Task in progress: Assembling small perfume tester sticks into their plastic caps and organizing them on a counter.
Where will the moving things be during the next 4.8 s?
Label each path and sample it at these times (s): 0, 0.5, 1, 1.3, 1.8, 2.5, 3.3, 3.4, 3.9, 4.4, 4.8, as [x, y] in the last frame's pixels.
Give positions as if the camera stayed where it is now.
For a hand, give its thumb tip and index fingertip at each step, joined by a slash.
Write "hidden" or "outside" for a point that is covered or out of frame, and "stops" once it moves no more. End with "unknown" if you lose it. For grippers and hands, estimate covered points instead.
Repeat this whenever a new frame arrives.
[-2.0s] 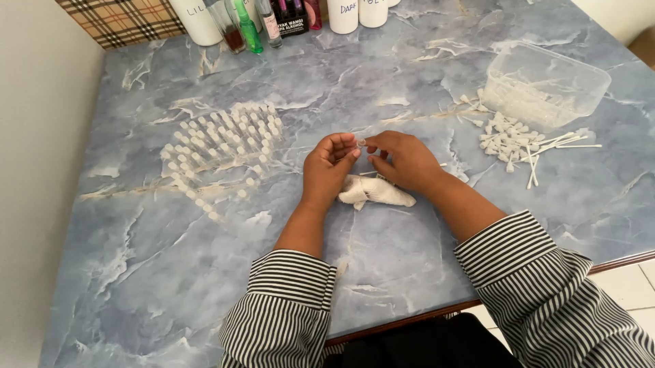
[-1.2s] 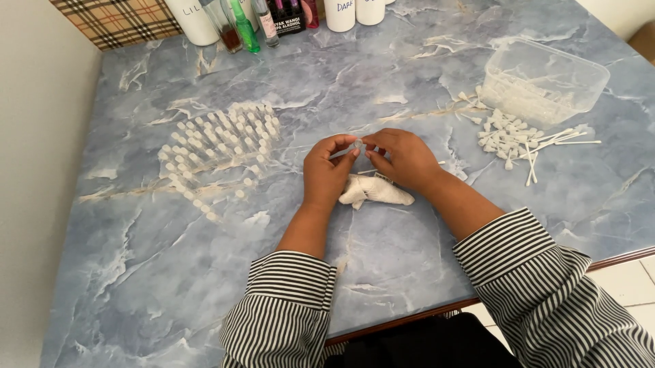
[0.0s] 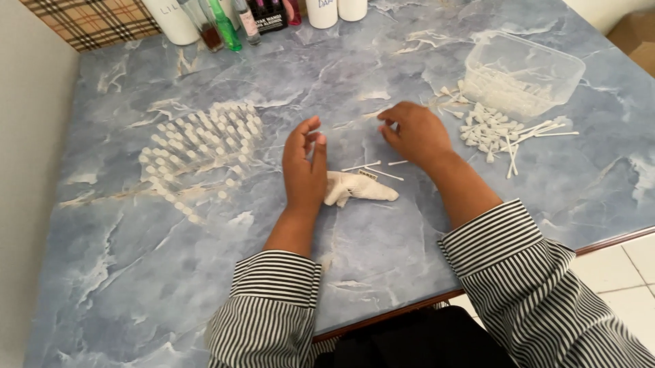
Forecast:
white plastic cap with tester stick: hidden hidden hidden [443, 100] [386, 108] [346, 152] [333, 144] [331, 140] [311, 138] [313, 143] [315, 142]
white cotton swab: [361, 166] [361, 166] [361, 166] [361, 166] [361, 166] [361, 166] [361, 166] [361, 166] [357, 152] [340, 146] [343, 144]
left hand: [321, 138]/[315, 120] [441, 126]/[447, 106] [438, 107]/[441, 106] [429, 106]/[431, 102] [380, 117]/[385, 107] [343, 160]/[341, 146] [325, 147]/[329, 142] [324, 146]/[327, 142] [314, 143]/[315, 134] [317, 143]/[319, 137] [319, 144]/[321, 138]
right hand: [384, 128]/[382, 118] [458, 109]/[457, 102] [459, 107]/[453, 111] [440, 103]/[438, 101] [381, 115]/[385, 106] [351, 149]/[351, 146] [363, 153]/[363, 150] [369, 160]/[369, 154] [369, 152]/[373, 152] [356, 144]/[354, 143] [352, 146]/[351, 142]

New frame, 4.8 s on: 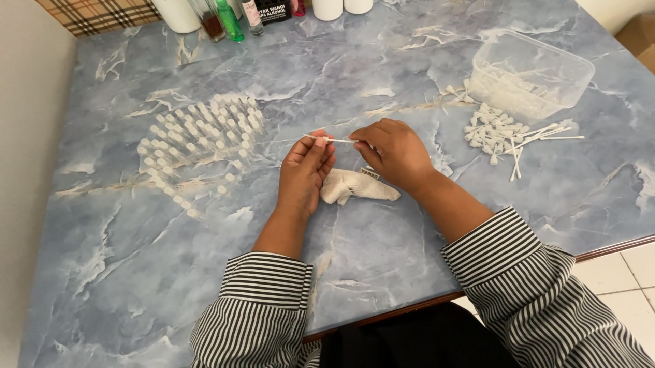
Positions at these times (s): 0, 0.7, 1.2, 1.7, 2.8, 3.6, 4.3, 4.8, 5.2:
white plastic cap with tester stick: [317, 138] [319, 140] [316, 136] [327, 135] hidden hidden [347, 143] [342, 144] [339, 144]
white cotton swab: [346, 141] [346, 145] [371, 147] [363, 158] stops
small cream cloth: [357, 186] [357, 186] [357, 186] [352, 196] [349, 173] [364, 176] [365, 177] [369, 167] [360, 181]
left hand: [321, 140]/[323, 134] [325, 142]/[325, 134] [319, 140]/[322, 131] [326, 141]/[329, 129] [336, 150]/[338, 140] [351, 154]/[352, 149] [348, 155]/[348, 150] [346, 152]/[349, 141] [343, 151]/[347, 144]
right hand: [355, 142]/[354, 138] [354, 147]/[353, 145] [381, 148]/[380, 144] [356, 190]/[354, 182] [339, 170]/[347, 155] [350, 150]/[352, 144] [358, 149]/[356, 143] [365, 139]/[365, 133] [351, 158]/[350, 150]

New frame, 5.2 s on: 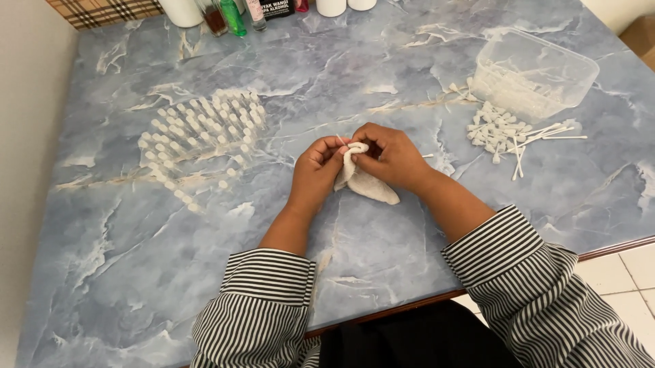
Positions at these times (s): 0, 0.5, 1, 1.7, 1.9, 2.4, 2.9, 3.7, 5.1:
small clear tester vial: hidden hidden hidden hidden [345, 141] [348, 146] [343, 148] [365, 124] [356, 130]
white plastic cap with tester stick: [341, 141] [336, 139] [342, 145] [361, 124] [356, 126] [351, 138] [357, 128] [367, 110] [356, 121]
left hand: [345, 148]/[349, 141] [338, 143]/[338, 139] [347, 147]/[345, 140] [349, 148]/[334, 122] [347, 151]/[334, 119] [349, 150]/[347, 137] [347, 151]/[343, 142] [351, 143]/[357, 137] [353, 145]/[354, 132]
right hand: [353, 155]/[352, 147] [353, 175]/[348, 160] [349, 145]/[347, 146] [368, 126]/[368, 115] [360, 130]/[361, 119] [356, 139]/[350, 130] [348, 140]/[344, 137] [357, 138]/[367, 98] [357, 137]/[361, 111]

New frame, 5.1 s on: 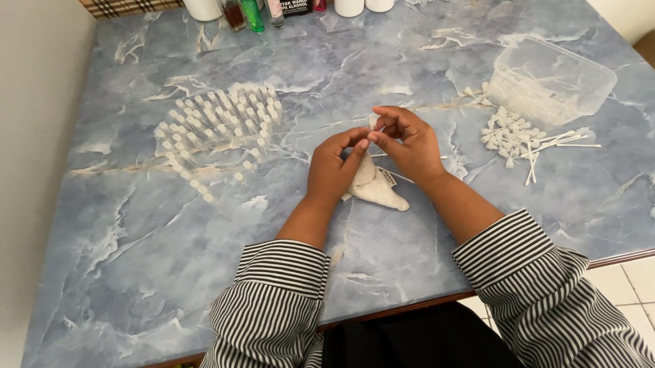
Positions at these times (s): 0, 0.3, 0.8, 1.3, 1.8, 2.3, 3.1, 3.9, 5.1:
small clear tester vial: [372, 128] [367, 132] [325, 161] [248, 200] [245, 195] [243, 195] [237, 192] stops
white plastic cap with tester stick: [374, 119] [368, 124] [328, 152] [246, 193] [243, 189] [239, 189] stops
left hand: [369, 142]/[370, 130] [370, 143]/[364, 127] [325, 169]/[321, 152] [247, 226]/[237, 200] [251, 227]/[239, 201] [254, 227]/[236, 201] [258, 228]/[239, 201] [275, 222]/[276, 202] [353, 158]/[350, 137]
right hand: [372, 135]/[378, 109] [369, 139]/[370, 116] [332, 163]/[332, 142] [252, 202]/[249, 188] [251, 196]/[251, 186] [250, 196]/[248, 188] [248, 197]/[249, 194] [264, 189]/[263, 181] [355, 153]/[354, 149]

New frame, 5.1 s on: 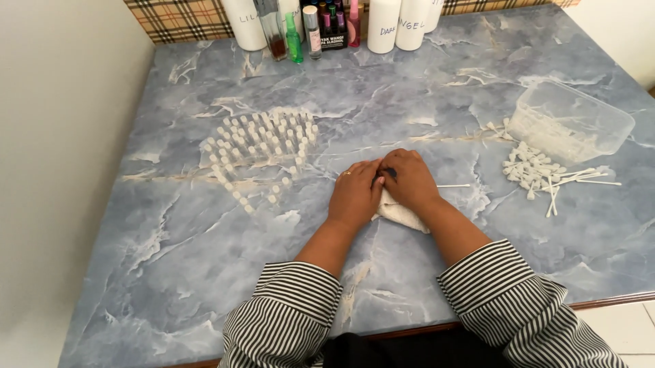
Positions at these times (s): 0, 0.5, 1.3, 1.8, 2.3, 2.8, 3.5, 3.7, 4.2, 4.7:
small clear tester vial: hidden hidden hidden hidden hidden hidden hidden [595, 82] [460, 124] [380, 165]
left hand: [383, 180]/[380, 160] [384, 180]/[381, 161] [426, 147]/[423, 124] [560, 109]/[562, 100] [559, 116]/[554, 115] [551, 114]/[548, 124] [565, 105]/[578, 105] [578, 83]/[606, 70] [460, 131]/[460, 112] [379, 171]/[375, 150]
right hand: [383, 175]/[382, 171] [383, 175]/[381, 171] [420, 142]/[418, 136] [567, 107]/[560, 105] [567, 133]/[563, 129] [571, 127]/[564, 129] [599, 103]/[586, 100] [617, 89]/[598, 82] [470, 135]/[465, 125] [385, 176]/[380, 158]

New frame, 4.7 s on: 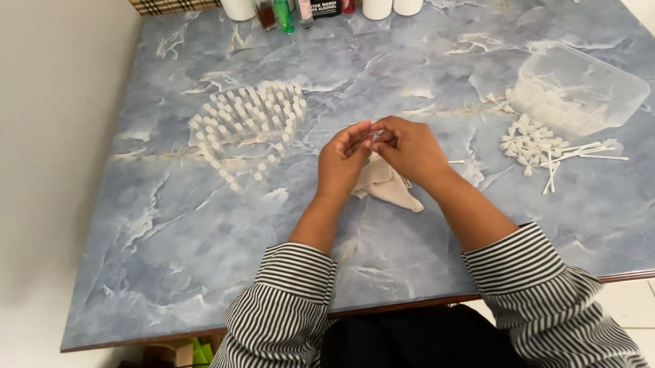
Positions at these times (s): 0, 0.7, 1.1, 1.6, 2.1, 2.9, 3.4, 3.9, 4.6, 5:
left hand: [371, 143]/[368, 121] [368, 158]/[363, 134] [358, 151]/[355, 131] [355, 147]/[349, 129] [355, 146]/[351, 130] [358, 147]/[356, 131] [362, 146]/[357, 130] stops

